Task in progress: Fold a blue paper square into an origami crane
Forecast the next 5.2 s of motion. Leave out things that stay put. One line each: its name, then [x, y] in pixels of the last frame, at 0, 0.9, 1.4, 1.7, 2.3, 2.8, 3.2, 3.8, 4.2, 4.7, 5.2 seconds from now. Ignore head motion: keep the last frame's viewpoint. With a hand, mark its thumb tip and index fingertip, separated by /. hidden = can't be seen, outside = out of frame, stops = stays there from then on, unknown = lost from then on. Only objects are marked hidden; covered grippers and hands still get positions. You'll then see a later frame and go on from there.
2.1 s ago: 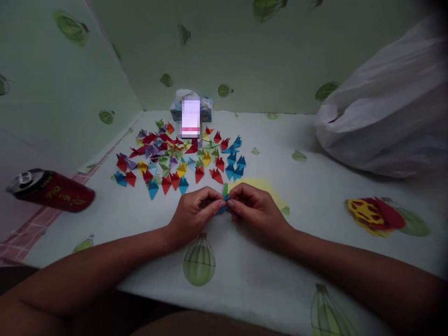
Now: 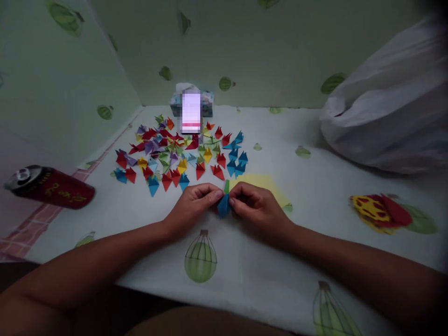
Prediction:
blue folded origami paper: [224, 204] [226, 209] [226, 210] [226, 210] [225, 212] [224, 212] [224, 213] [224, 213] [224, 214] [226, 204] [228, 202]
left hand: [226, 193]/[225, 202] [228, 199]/[225, 204] [227, 199]/[226, 203] [228, 200]/[225, 202] [229, 200]/[223, 203] [228, 199]/[224, 203] [229, 201]/[224, 203] [227, 202]/[224, 203] [228, 204]/[223, 206] [224, 191]/[224, 187] [226, 200]/[222, 203]

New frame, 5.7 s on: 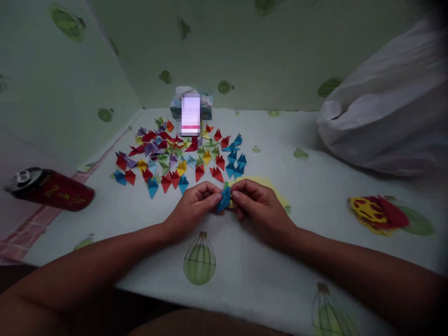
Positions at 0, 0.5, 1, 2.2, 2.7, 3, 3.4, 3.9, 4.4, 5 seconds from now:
blue folded origami paper: [225, 199] [225, 207] [224, 212] [226, 216] stops
right hand: [231, 193]/[231, 197] [229, 201]/[231, 207] [227, 204]/[232, 211] stops

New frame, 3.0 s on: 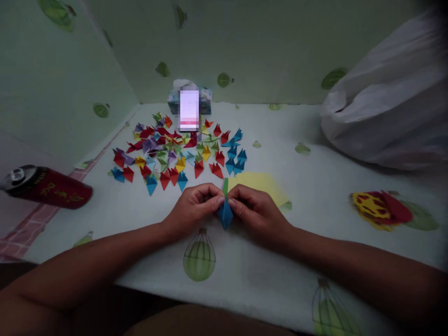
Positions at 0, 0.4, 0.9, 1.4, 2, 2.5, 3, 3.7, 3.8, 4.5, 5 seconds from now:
blue folded origami paper: [225, 213] [225, 213] [224, 213] [225, 213] [225, 215] [225, 215] [224, 211] [224, 206] [225, 204] [222, 201] [221, 199]
left hand: [227, 200]/[223, 202] [225, 196]/[223, 200] [225, 198]/[222, 201] [225, 198]/[222, 202] [226, 199]/[223, 203] [226, 199]/[222, 202] [225, 196]/[223, 201] [222, 190]/[223, 199] [225, 193]/[225, 200] [225, 196]/[221, 201] [225, 197]/[223, 199]
right hand: [227, 201]/[230, 211] [225, 197]/[229, 209] [225, 199]/[232, 210] [226, 198]/[230, 209] [227, 200]/[233, 209] [227, 201]/[232, 208] [226, 201]/[231, 207] [228, 198]/[233, 205] [229, 196]/[234, 202] [229, 185]/[230, 196] [221, 191]/[229, 198]

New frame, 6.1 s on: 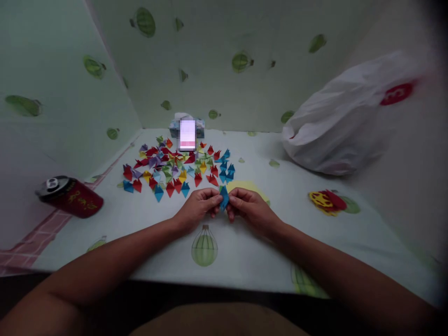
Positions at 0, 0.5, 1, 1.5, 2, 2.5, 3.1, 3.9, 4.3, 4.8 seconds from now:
left hand: [227, 197]/[221, 203] [227, 198]/[222, 199] [228, 201]/[224, 201] [229, 204]/[225, 203] [230, 204]/[226, 205] [227, 202]/[221, 197] [228, 203]/[222, 198] [226, 200]/[219, 194] [229, 200]/[224, 205] [232, 208]/[221, 215]
right hand: [228, 197]/[230, 203] [227, 201]/[231, 205] [228, 203]/[234, 208] [229, 201]/[229, 208] [229, 203]/[235, 205] [230, 202]/[235, 196] [230, 202]/[231, 199] [229, 200]/[231, 203] [229, 201]/[236, 207] [229, 201]/[237, 207]

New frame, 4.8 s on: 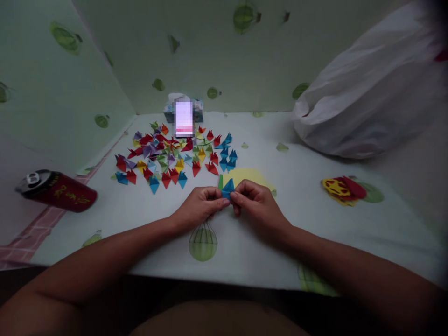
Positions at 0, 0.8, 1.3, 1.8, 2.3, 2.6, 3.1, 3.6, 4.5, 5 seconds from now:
blue folded origami paper: [228, 189] [233, 188] [221, 188] [227, 198] [225, 196] [224, 196] [226, 198] [224, 198] [226, 194] [228, 193]
left hand: [231, 201]/[220, 208] [227, 195]/[221, 193] [226, 193]/[223, 189] [225, 196]/[222, 193] [225, 192]/[220, 190] [225, 192]/[219, 187] [228, 194]/[223, 199] [227, 191]/[223, 196] [229, 194]/[223, 200] [230, 199]/[223, 206]
right hand: [228, 193]/[237, 200] [229, 191]/[241, 199] [229, 195]/[229, 195] [229, 195]/[234, 194] [230, 196]/[230, 196] [227, 193]/[230, 194] [228, 190]/[232, 200] [227, 191]/[229, 199] [227, 192]/[233, 199] [229, 190]/[235, 198]

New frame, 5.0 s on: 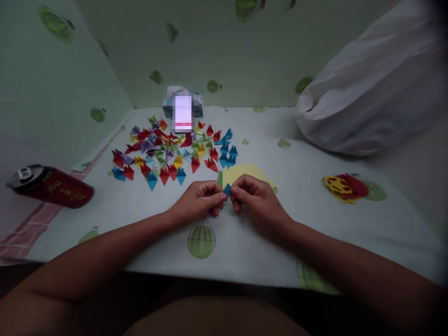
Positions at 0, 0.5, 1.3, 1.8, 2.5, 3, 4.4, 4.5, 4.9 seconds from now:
left hand: [229, 196]/[222, 203] [224, 186]/[220, 190] [225, 190]/[220, 198] [226, 188]/[219, 184] [223, 188]/[224, 194] [224, 190]/[223, 185] [220, 192]/[221, 193] [221, 191]/[221, 193] [223, 193]/[227, 195]
right hand: [229, 187]/[235, 195] [226, 191]/[235, 197] [222, 197]/[230, 203] [226, 190]/[232, 197] [227, 189]/[229, 195] stops

